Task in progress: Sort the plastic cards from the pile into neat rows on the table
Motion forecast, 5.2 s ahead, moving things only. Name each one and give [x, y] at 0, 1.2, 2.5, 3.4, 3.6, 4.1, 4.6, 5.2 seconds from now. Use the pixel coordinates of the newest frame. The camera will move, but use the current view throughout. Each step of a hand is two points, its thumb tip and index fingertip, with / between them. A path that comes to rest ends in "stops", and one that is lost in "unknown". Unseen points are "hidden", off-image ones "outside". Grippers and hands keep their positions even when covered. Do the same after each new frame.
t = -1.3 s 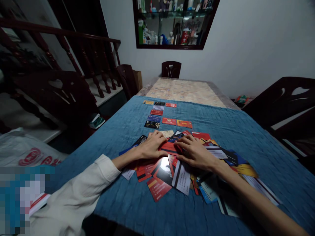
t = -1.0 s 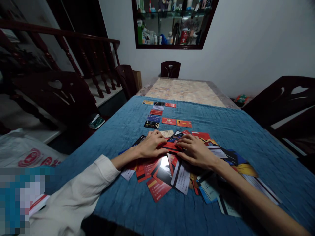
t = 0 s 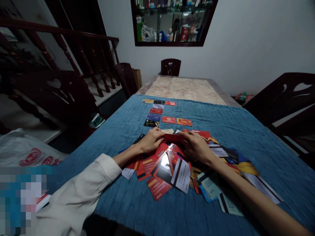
red plastic card with small text: [173, 138] [172, 136] [174, 110] [172, 101] stops
left hand: [163, 139]/[167, 141] [165, 137]/[166, 138] [167, 114]/[170, 106] [166, 104]/[168, 102] [165, 104]/[168, 102] [164, 105]/[167, 105] stops
right hand: [184, 140]/[176, 134] [179, 140]/[176, 131] [179, 115]/[177, 107] [177, 105]/[175, 102] [176, 104]/[175, 104] stops

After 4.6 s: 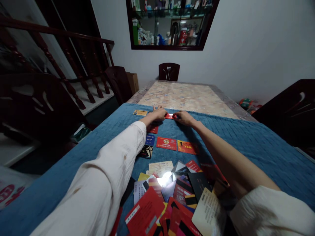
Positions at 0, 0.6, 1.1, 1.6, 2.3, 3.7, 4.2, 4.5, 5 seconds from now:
red plastic card with round logo: [145, 211] [145, 211] [145, 211] [145, 211] [145, 211] [146, 197] [148, 194] [149, 184] [148, 181]
left hand: [162, 119]/[165, 118] [162, 118]/[165, 118] [163, 120]/[166, 119] [164, 130]/[170, 126] [149, 161]/[158, 153] [142, 217]/[142, 202] [138, 206]/[140, 206] [132, 190]/[143, 191] [129, 184]/[144, 181]
right hand: [175, 118]/[173, 117] [176, 118]/[173, 118] [177, 120]/[174, 116] [181, 126]/[176, 123] [172, 155]/[166, 152] [154, 209]/[150, 190] [157, 198]/[150, 190] [155, 187]/[153, 185] [157, 185]/[156, 186]

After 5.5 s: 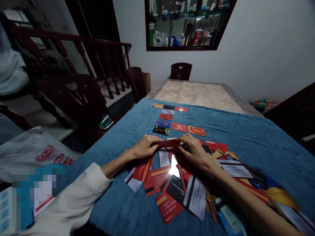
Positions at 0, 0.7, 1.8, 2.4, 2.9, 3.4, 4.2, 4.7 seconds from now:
red plastic card with round logo: [169, 143] [169, 142] [168, 146] [170, 144] [178, 133] [180, 125] stops
left hand: [158, 145]/[165, 146] [165, 142]/[167, 139] [159, 144]/[162, 141] [163, 148]/[168, 138] [170, 138]/[174, 130] [175, 127]/[175, 124] [172, 128]/[173, 127] [171, 128]/[174, 128]
right hand: [177, 145]/[175, 147] [171, 139]/[168, 135] [174, 150]/[170, 140] [176, 147]/[173, 138] [185, 138]/[182, 127] [186, 130]/[185, 125] [184, 131]/[183, 126] [184, 131]/[183, 127]

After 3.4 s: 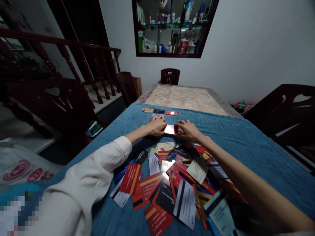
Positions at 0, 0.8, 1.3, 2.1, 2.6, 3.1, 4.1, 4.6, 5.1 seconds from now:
cream-backed black and gold card: [198, 170] [198, 170] [198, 170] [198, 170] [200, 171] [191, 164] [186, 159] [185, 152] [184, 151]
left hand: [164, 132]/[165, 129] [163, 133]/[163, 132] [161, 133]/[164, 133] [185, 152]/[184, 148] [208, 187]/[196, 167] [190, 175]/[186, 167] [183, 162]/[179, 167] [175, 154]/[179, 158] [174, 151]/[182, 154]
right hand: [176, 134]/[175, 129] [174, 135]/[173, 130] [174, 136]/[173, 131] [183, 138]/[179, 133] [199, 154]/[191, 151] [198, 164]/[191, 161] [194, 159]/[186, 159] [192, 156]/[187, 155] [194, 155]/[185, 147]

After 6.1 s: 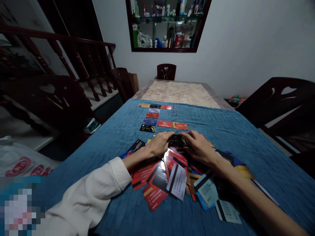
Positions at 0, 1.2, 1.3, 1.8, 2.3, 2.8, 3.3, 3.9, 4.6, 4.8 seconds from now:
cream-backed black and gold card: [177, 141] [150, 128] [149, 128] stops
left hand: [168, 141]/[176, 135] [143, 133]/[147, 125] [142, 133]/[146, 125] [140, 133]/[145, 128] [141, 132]/[145, 130] [141, 131]/[145, 130] [141, 130]/[144, 130] [144, 130]/[147, 130] [166, 141]/[169, 139] [166, 142]/[169, 141]
right hand: [185, 145]/[178, 135] [157, 133]/[154, 124] [155, 133]/[154, 125] [152, 133]/[154, 128] [153, 133]/[154, 130] [153, 132]/[154, 131] [155, 132]/[154, 130] [173, 129]/[171, 129] [184, 144]/[189, 144] [179, 147]/[185, 146]

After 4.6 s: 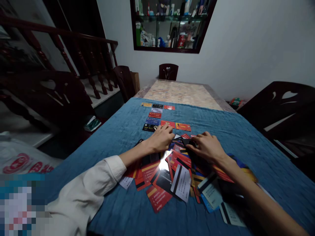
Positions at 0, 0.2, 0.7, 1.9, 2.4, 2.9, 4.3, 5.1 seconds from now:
black plastic card: [188, 143] [187, 144] [180, 144] [178, 144] [179, 141] [179, 139] [179, 138] [174, 140]
left hand: [169, 142]/[172, 140] [169, 142]/[172, 141] [169, 147]/[176, 144] [170, 145]/[173, 147] [169, 136]/[172, 138] [168, 136]/[171, 137] [174, 138]/[178, 136] [165, 140]/[171, 133]
right hand: [187, 145]/[192, 145] [182, 148]/[188, 147] [177, 150]/[174, 142] [185, 147]/[181, 145] [188, 142]/[182, 140] [188, 141]/[184, 141] [183, 136]/[177, 133] [179, 145]/[176, 136]

